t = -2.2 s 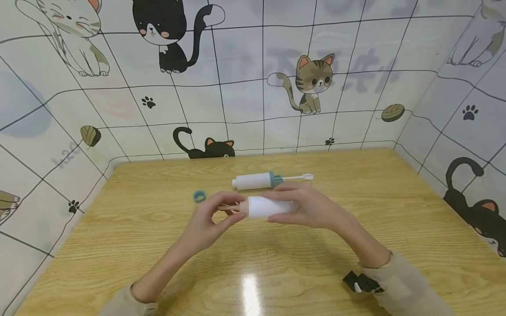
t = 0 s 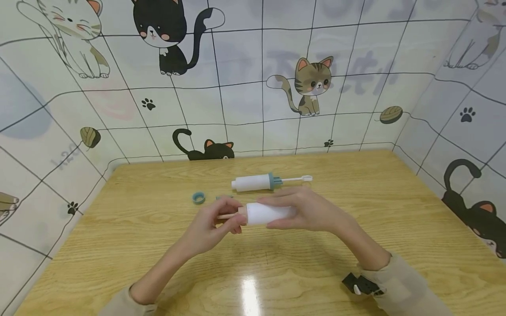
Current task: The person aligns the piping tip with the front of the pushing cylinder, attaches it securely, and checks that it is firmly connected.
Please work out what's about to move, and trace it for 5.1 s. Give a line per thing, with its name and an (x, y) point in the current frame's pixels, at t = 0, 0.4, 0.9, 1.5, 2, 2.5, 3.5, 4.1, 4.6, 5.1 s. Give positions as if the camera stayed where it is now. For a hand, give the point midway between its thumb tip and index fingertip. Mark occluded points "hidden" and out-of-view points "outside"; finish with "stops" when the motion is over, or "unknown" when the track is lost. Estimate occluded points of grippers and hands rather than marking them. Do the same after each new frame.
white piping syringe with pink ends: (269, 213) (269, 216) (270, 219) (268, 217) (270, 219) (268, 218) (272, 221) stops
left hand: (247, 216) (248, 220) (251, 224) (249, 222) (250, 223) (251, 222) (255, 224) stops
right hand: (267, 215) (268, 217) (269, 219) (267, 218) (268, 221) (267, 219) (270, 222) (273, 221) (282, 221) (288, 224)

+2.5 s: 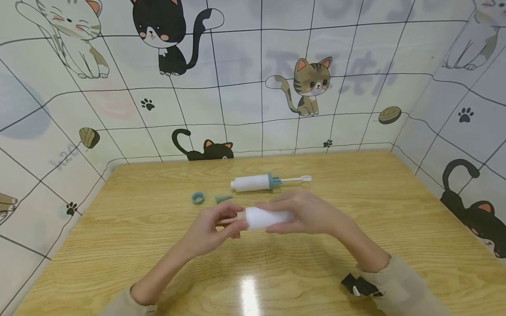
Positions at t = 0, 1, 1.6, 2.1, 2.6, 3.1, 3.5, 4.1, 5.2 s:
white piping syringe with pink ends: (267, 218) (271, 221) (272, 219) (273, 219) (274, 222) (274, 228) stops
left hand: (250, 222) (254, 224) (256, 222) (257, 223) (256, 226) (257, 234) (256, 240) (255, 240) (251, 230)
right hand: (266, 219) (269, 222) (272, 221) (281, 221) (287, 224) (287, 229) (288, 235) (287, 235) (283, 220)

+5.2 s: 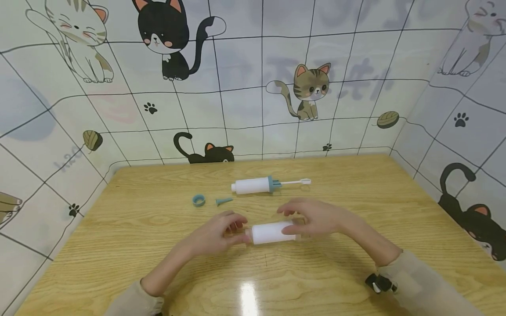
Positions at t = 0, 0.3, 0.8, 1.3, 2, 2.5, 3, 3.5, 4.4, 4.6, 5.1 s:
left hand: (252, 232) (248, 228) (240, 218) (225, 203) (213, 194) (204, 193) (203, 198) stops
right hand: (283, 222) (283, 217) (283, 205) (279, 194) (262, 185) (247, 184) (232, 191) (222, 201) (224, 204) (224, 203) (225, 199)

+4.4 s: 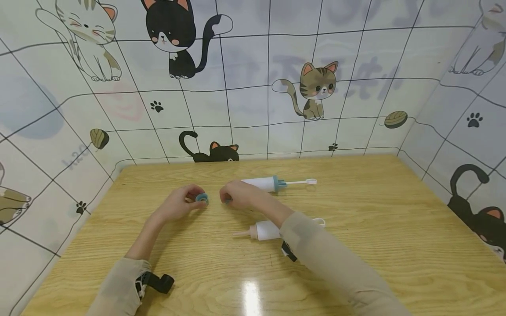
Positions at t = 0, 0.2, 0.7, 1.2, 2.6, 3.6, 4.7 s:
teal coupler ring: (202, 198) (202, 197) (202, 194) (203, 193) (211, 188) (217, 188) (220, 188)
teal piping tip: (226, 200) (227, 199) (230, 204) (225, 195) (222, 183) (224, 185) hidden
left hand: (208, 200) (208, 199) (208, 196) (211, 195) (219, 190) (224, 191) (227, 192)
right hand: (228, 203) (229, 203) (230, 198) (230, 189) (231, 180) (231, 185) (228, 193)

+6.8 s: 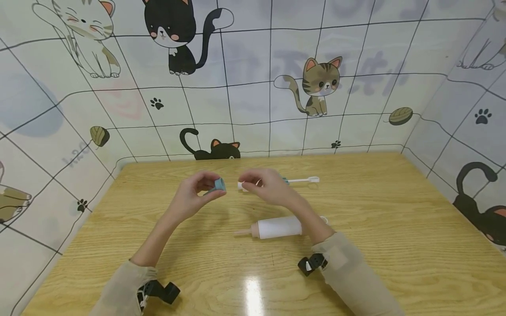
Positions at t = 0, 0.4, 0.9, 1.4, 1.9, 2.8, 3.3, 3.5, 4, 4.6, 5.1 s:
white piping syringe with teal end: (259, 183) (259, 183) (263, 183) (267, 185) (272, 188) (273, 181) (275, 180) (275, 180) (277, 181) (272, 185) (270, 187)
teal coupler ring: (220, 185) (220, 185) (220, 185) (220, 186) (220, 186) (221, 187) (222, 187) (223, 188) (226, 189) (232, 192) (235, 194)
teal piping tip: (211, 190) (211, 189) (212, 190) (212, 190) (212, 190) (212, 192) (213, 193) (214, 193) (217, 193) (221, 196) (223, 198)
left hand: (225, 188) (224, 188) (224, 189) (225, 189) (225, 189) (226, 191) (227, 191) (227, 192) (231, 192) (237, 196) (241, 197)
right hand: (243, 184) (254, 180) (267, 180) (271, 184) (277, 188) (280, 185) (280, 184) (280, 184) (279, 185) (277, 193) (275, 194)

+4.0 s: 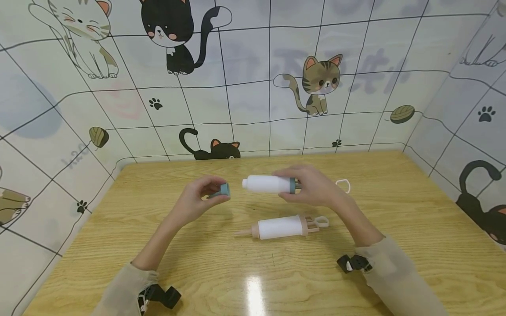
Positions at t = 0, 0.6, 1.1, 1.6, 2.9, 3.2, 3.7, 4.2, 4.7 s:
white piping syringe with teal end: (274, 184) (269, 191) (266, 194) (267, 195) (267, 192) (267, 194) (266, 192) stops
teal coupler ring: (225, 190) (231, 193) (234, 195) (235, 197) (235, 193) (236, 195) (235, 192) stops
left hand: (230, 193) (236, 196) (240, 198) (240, 200) (240, 197) (241, 198) (239, 197) (239, 195) (238, 191)
right hand: (279, 185) (276, 193) (275, 195) (275, 197) (276, 194) stops

